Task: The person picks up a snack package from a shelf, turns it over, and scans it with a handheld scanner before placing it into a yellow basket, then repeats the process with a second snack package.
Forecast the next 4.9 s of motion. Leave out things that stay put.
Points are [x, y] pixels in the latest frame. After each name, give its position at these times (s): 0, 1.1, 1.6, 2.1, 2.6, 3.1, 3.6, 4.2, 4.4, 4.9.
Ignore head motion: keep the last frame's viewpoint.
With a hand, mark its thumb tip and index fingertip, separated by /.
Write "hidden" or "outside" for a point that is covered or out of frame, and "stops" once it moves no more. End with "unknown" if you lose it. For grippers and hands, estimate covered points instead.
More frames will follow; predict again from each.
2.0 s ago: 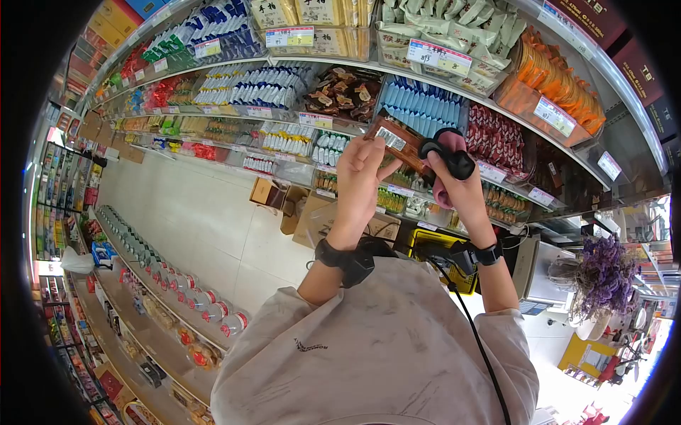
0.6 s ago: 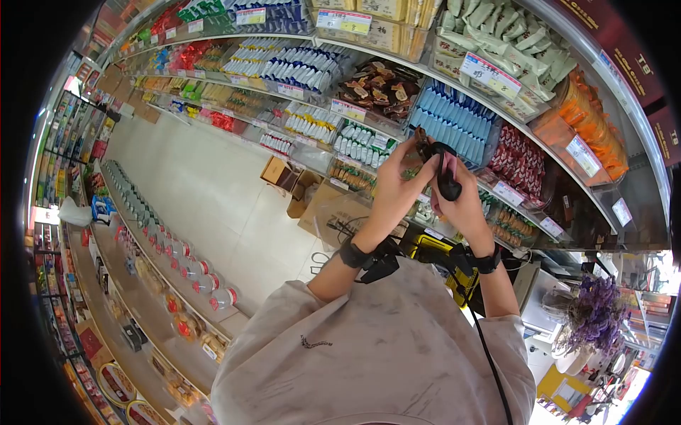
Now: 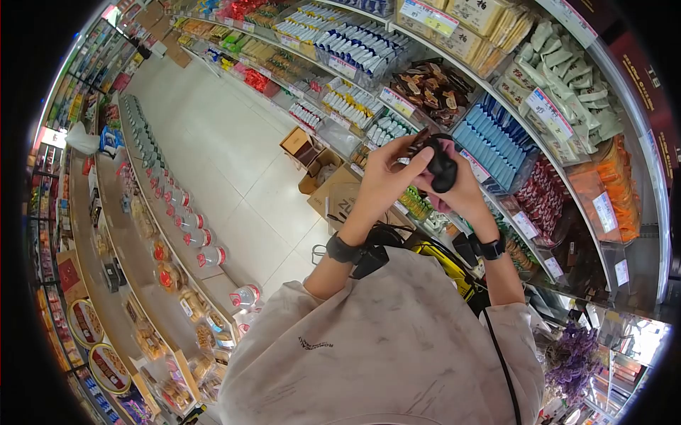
pink and black cloth: [439, 167] [499, 164] [577, 254] [576, 256] [543, 240] [537, 201] [512, 188] [514, 205] [511, 205] [512, 214]
brown snack packet: hidden hidden hidden hidden [528, 226] [477, 190] [486, 200] [482, 193] [482, 190] [475, 209]
left hand: [427, 153]/[426, 145] [432, 160]/[436, 144] [483, 185]/[484, 177] [482, 186]/[481, 179] [499, 209]/[498, 197] [478, 178]/[476, 170] [493, 185]/[496, 175] [495, 188]/[500, 172] [493, 187]/[498, 170] [492, 203]/[495, 193]
right hand: [414, 173]/[426, 155] [488, 163]/[489, 159] [577, 244]/[579, 251] [576, 249]/[579, 250] [531, 239]/[539, 229] [527, 190]/[538, 181] [513, 178]/[500, 183] [501, 196]/[503, 195] [497, 196]/[499, 194] [502, 208]/[498, 202]

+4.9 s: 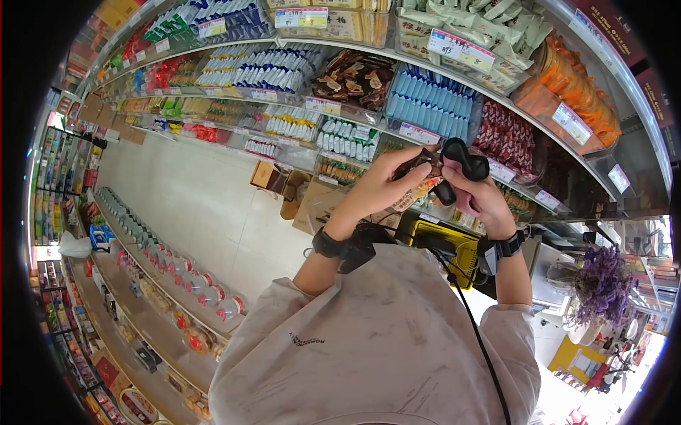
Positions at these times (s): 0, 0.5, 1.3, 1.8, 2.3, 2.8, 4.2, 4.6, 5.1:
pink and black cloth: [461, 170] [420, 154] [395, 168] [441, 145] [435, 150] [460, 147] [418, 153] [387, 145] [385, 155]
brown snack packet: [417, 181] [401, 138] [369, 130] [389, 143] [389, 136] [385, 129] [360, 164] [323, 186] [341, 166]
left hand: [429, 169]/[431, 156] [400, 132]/[389, 114] [341, 125]/[386, 118] [389, 139]/[392, 156] [405, 151]/[400, 136] [394, 141]/[386, 121] [348, 179]/[348, 155] [302, 193]/[310, 173] [327, 205]/[314, 159]
right hand: [446, 168]/[442, 162] [431, 146]/[415, 134] [388, 160]/[380, 156] [431, 143]/[433, 127] [424, 150]/[424, 148] [452, 143]/[453, 140] [395, 153]/[407, 134] [373, 140]/[379, 144] [365, 156]/[364, 146]

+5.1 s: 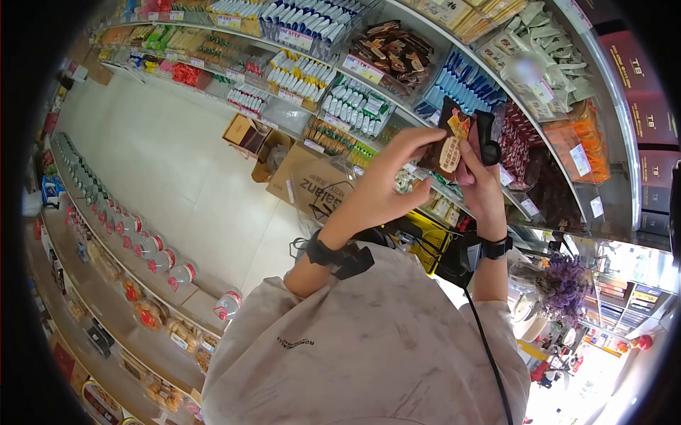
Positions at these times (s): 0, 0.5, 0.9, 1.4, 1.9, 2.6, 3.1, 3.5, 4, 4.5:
pink and black cloth: [482, 147] [490, 137] [494, 134] [510, 160] [552, 198] [558, 206] [537, 192] [502, 228] [474, 250] [422, 251]
brown snack packet: [448, 143] [471, 124] [483, 113] [446, 61] hidden hidden hidden hidden hidden hidden
left hand: [431, 179]/[443, 130] [463, 130]/[461, 104] [480, 132]/[474, 102] [450, 63]/[430, 44] [468, 116]/[466, 109] [474, 133]/[470, 131] [507, 178]/[498, 168] [458, 148]/[450, 147] [406, 146]/[392, 138] [366, 185]/[362, 187]
right hand: [464, 141]/[459, 130] [466, 148]/[468, 146] [476, 140]/[475, 138] [505, 157]/[503, 160] [544, 195]/[548, 197] [553, 200]/[561, 204] [531, 192]/[540, 191] [494, 225]/[500, 227] [468, 245]/[470, 250] [419, 247]/[417, 250]

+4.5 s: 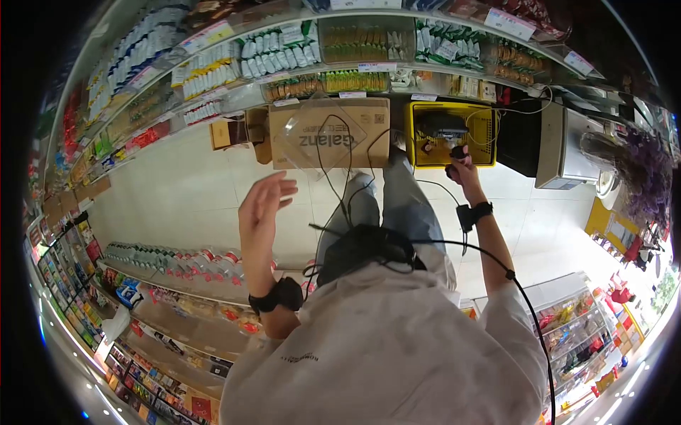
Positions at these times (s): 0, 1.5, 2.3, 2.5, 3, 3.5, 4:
pink and black cloth: [459, 160] [426, 147] [460, 138] [434, 197] [373, 226] [236, 269] [292, 227]
brown snack packet: hidden hidden [430, 111] [366, 148] [252, 214] [194, 204] [245, 249]
left hand: [274, 185]/[286, 176] [355, 182]/[354, 180] [315, 208]/[323, 185] [322, 204]/[330, 161] [228, 229]/[241, 183] [191, 226]/[190, 205] [212, 263]/[227, 212]
right hand: [453, 158]/[452, 161] [423, 154]/[425, 146] [456, 157]/[447, 128] [430, 224]/[410, 175] [367, 258]/[362, 192] [286, 279]/[207, 266] [275, 217]/[279, 223]

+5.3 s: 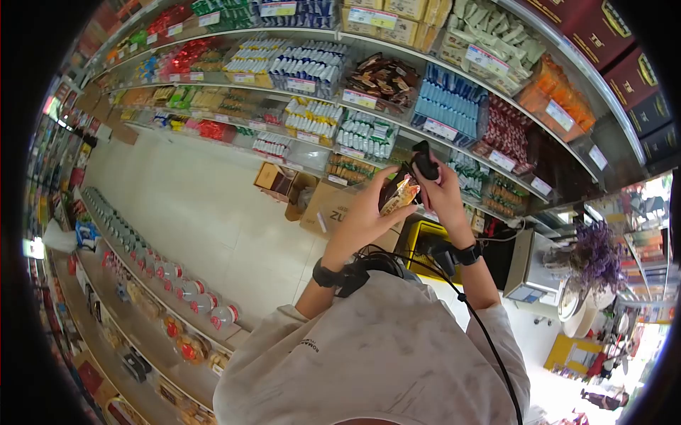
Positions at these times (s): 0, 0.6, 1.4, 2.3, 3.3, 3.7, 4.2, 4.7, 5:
pink and black cloth: [425, 170] [485, 139] [481, 123] [450, 156] [477, 145] [463, 131] [464, 125] [484, 146] [506, 163]
brown snack packet: [399, 192] [464, 149] hidden [428, 128] [460, 113] [449, 104] [443, 136] [464, 133] [408, 79]
left hand: [412, 207]/[398, 170] [470, 164]/[464, 133] [480, 137]/[471, 122] [425, 111]/[425, 110] [453, 105]/[447, 91] [455, 109]/[437, 87] [446, 119]/[443, 113] [461, 115]/[458, 116] [400, 70]/[390, 67]
right hand: [418, 169]/[415, 163] [483, 133]/[471, 133] [472, 132]/[474, 121] [443, 166]/[444, 152] [471, 143]/[470, 141] [459, 131]/[451, 130] [473, 131]/[477, 112] [485, 142]/[478, 142] [516, 161]/[509, 154]

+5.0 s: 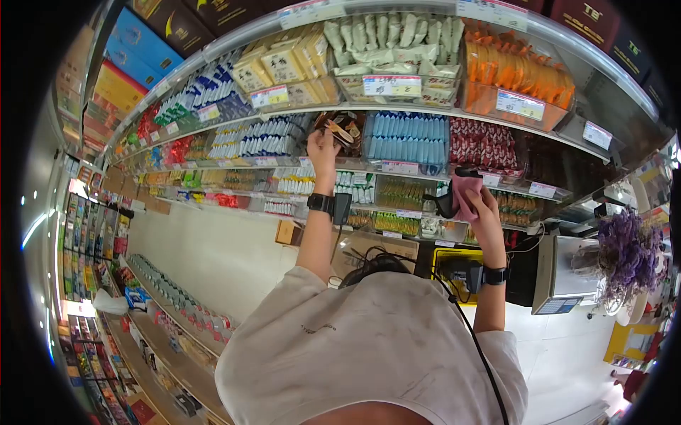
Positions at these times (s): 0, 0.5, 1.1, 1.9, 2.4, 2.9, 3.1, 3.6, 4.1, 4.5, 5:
pink and black cloth: [461, 195] [558, 177] [564, 145] hidden hidden [562, 167] [546, 172] [471, 183] [417, 153] [384, 169] [380, 159]
brown snack packet: hidden hidden hidden hidden hidden hidden [534, 163] [440, 158] [374, 182] [387, 200] [386, 194]
left hand: [325, 129]/[322, 126] [371, 174]/[373, 166] [388, 177]/[389, 171] [392, 181]/[392, 174] [388, 181]/[387, 175] [370, 181]/[372, 175] [375, 178]/[379, 172] [401, 184]/[401, 171] [366, 173]/[378, 164] [383, 181]/[392, 174] [375, 166]/[388, 153]
right hand: [472, 190]/[466, 181] [548, 179]/[553, 178] [557, 144]/[566, 144] [561, 128]/[564, 127] [557, 127]/[559, 124] [557, 160]/[566, 160] [543, 169]/[552, 164] [462, 189]/[467, 170] [409, 165]/[421, 141] [386, 179]/[385, 157] [391, 174]/[384, 154]

